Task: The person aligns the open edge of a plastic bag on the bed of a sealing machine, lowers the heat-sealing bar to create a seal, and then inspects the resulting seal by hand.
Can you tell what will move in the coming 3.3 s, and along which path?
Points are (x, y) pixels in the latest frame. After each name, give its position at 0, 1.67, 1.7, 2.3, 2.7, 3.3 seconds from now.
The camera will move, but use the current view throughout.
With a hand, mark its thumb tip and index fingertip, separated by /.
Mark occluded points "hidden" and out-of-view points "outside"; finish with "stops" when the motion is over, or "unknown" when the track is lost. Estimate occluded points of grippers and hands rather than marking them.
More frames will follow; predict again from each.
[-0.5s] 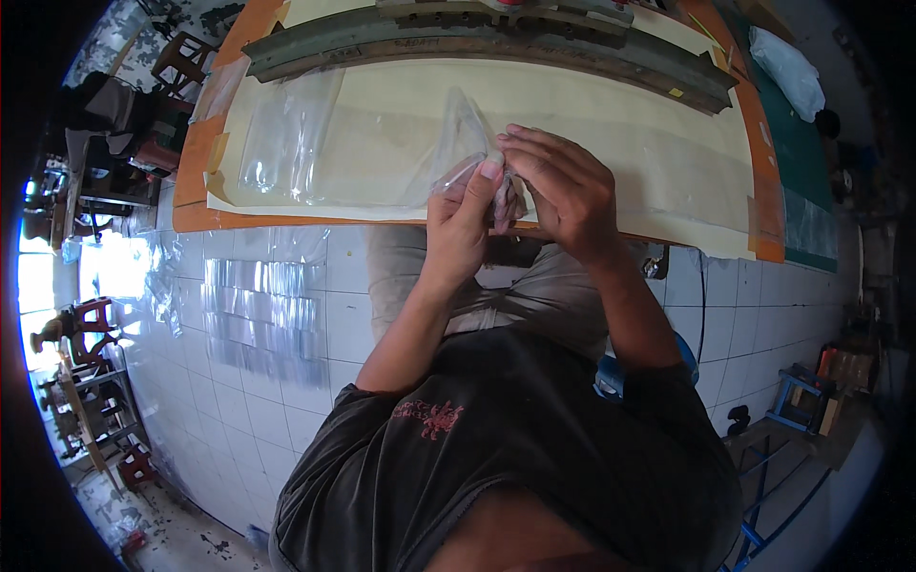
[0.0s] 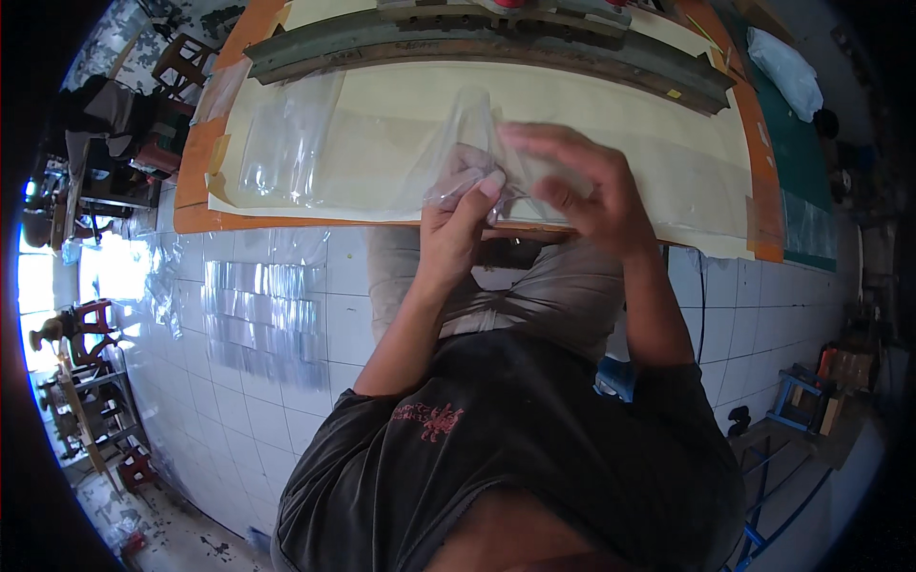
clear plastic bag: (472, 157) (530, 163) (530, 163) (530, 168) (525, 159) (528, 145)
left hand: (489, 176)/(501, 168) (519, 102)/(517, 106) (519, 102)/(517, 107) (525, 111)/(519, 116) (491, 90)/(493, 100) (415, 77)/(425, 93)
right hand: (533, 175)/(523, 130) (548, 112)/(545, 111) (549, 112)/(546, 112) (543, 112)/(539, 112) (546, 96)/(552, 103) (610, 76)/(609, 83)

